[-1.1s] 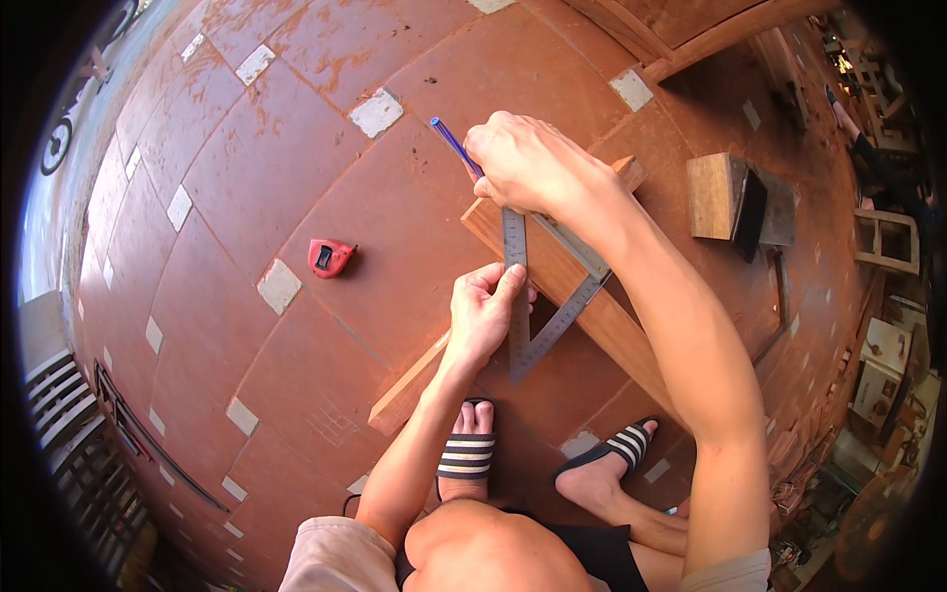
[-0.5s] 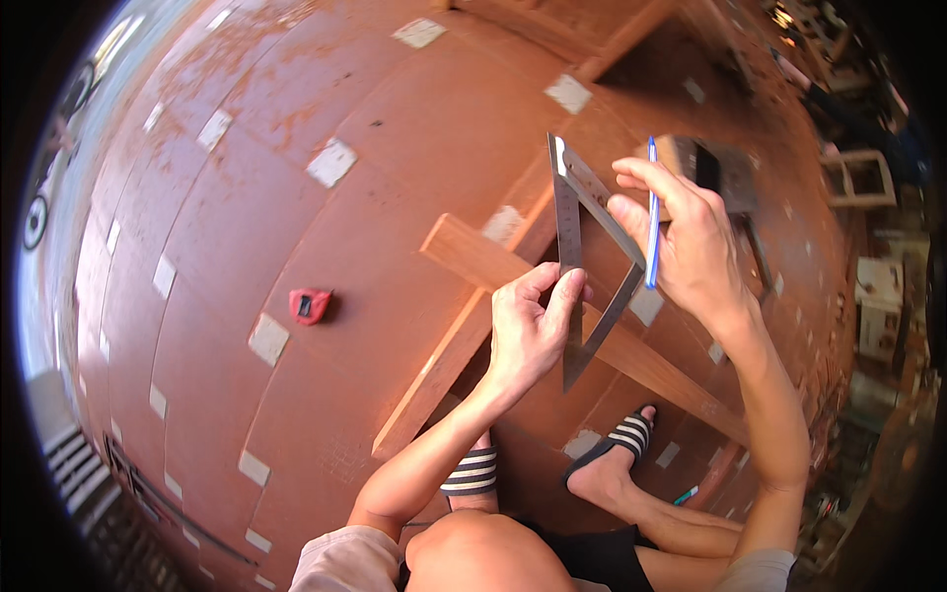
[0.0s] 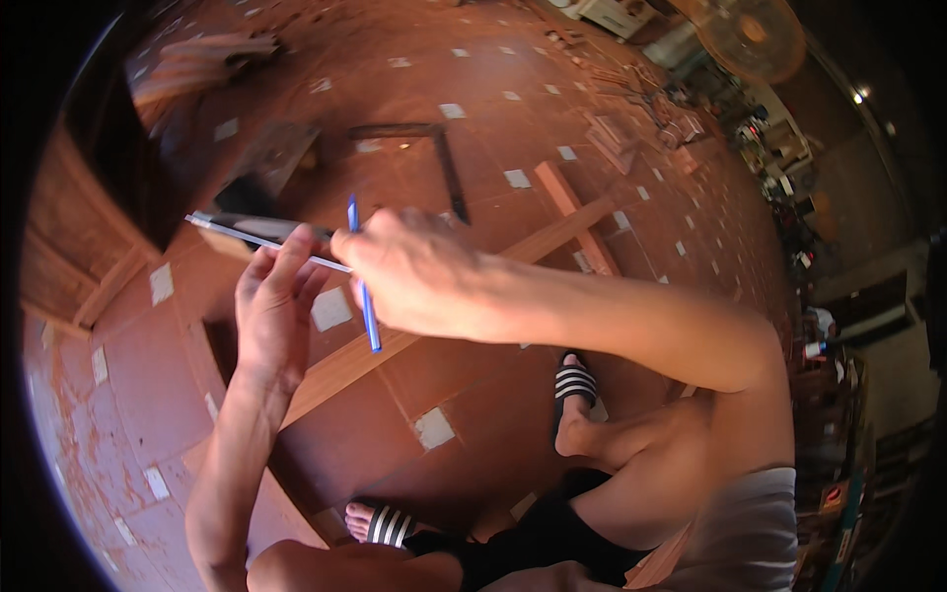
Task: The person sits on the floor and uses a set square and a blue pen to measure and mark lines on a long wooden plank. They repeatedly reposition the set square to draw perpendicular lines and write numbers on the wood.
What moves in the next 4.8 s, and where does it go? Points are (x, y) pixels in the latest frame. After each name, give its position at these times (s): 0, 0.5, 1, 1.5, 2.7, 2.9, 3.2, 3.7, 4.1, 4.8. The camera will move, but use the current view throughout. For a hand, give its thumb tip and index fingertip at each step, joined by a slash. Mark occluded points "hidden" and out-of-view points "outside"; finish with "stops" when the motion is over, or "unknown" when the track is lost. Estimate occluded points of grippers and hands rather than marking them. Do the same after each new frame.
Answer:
metal triangular set square: (274, 241) (536, 236) (572, 243) (291, 257) (307, 362) (307, 360) (310, 363) (310, 362) (310, 364) (328, 347)
blue pen: (364, 275) (567, 295) (631, 278) (475, 286) (391, 377) (378, 387) (404, 374) (371, 327) (369, 352) (417, 350)
left hand: (299, 238)/(302, 240) (464, 230)/(441, 216) (469, 238)/(497, 177) (225, 251)/(211, 215) (284, 334)/(285, 318) (283, 333)/(282, 316) (284, 334)/(282, 318) (285, 335)/(282, 317) (285, 334)/(282, 317) (304, 319)/(304, 303)
right hand: (365, 282)/(363, 259) (554, 274)/(560, 287) (602, 263)/(596, 279) (448, 305)/(444, 284) (366, 372)/(370, 359) (358, 383)/(358, 368) (374, 351)/(370, 345) (342, 322)/(344, 318) (349, 353)/(350, 351) (391, 343)/(393, 347)

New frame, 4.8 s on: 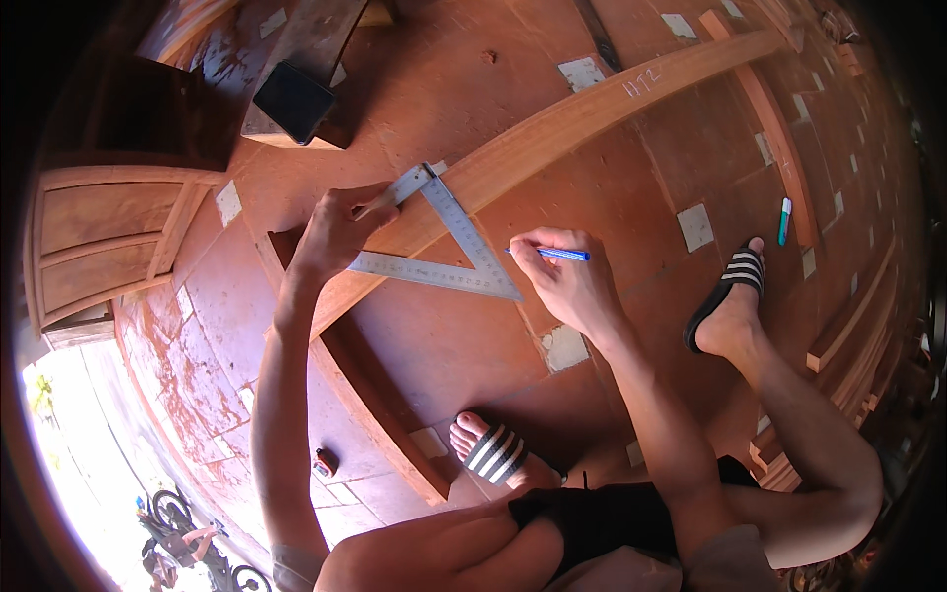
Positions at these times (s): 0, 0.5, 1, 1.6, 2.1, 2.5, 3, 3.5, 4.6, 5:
metal triangular set square: (429, 243) (428, 241) (429, 241) (386, 251) (399, 261) (402, 260) (401, 256) (403, 255) (373, 256) (377, 246)
blue pen: (550, 252) (512, 204) (518, 221) (449, 312) (457, 324) (467, 324) (508, 248) (484, 230) (613, 236) (618, 226)
left hand: (393, 212)/(393, 188) (395, 212)/(395, 188) (394, 212)/(395, 189) (360, 226)/(360, 194) (385, 223)/(387, 195) (391, 220)/(391, 192) (389, 216)/(394, 187) (394, 219)/(391, 193) (420, 296)/(417, 265) (419, 284)/(421, 253)
right hand: (513, 242)/(517, 245) (475, 202)/(477, 194) (485, 224)/(488, 221) (426, 294)/(429, 289) (418, 309)/(422, 306) (429, 303)/(430, 297) (468, 230)/(473, 221) (450, 214)/(455, 205) (574, 226)/(572, 222) (578, 220)/(576, 213)

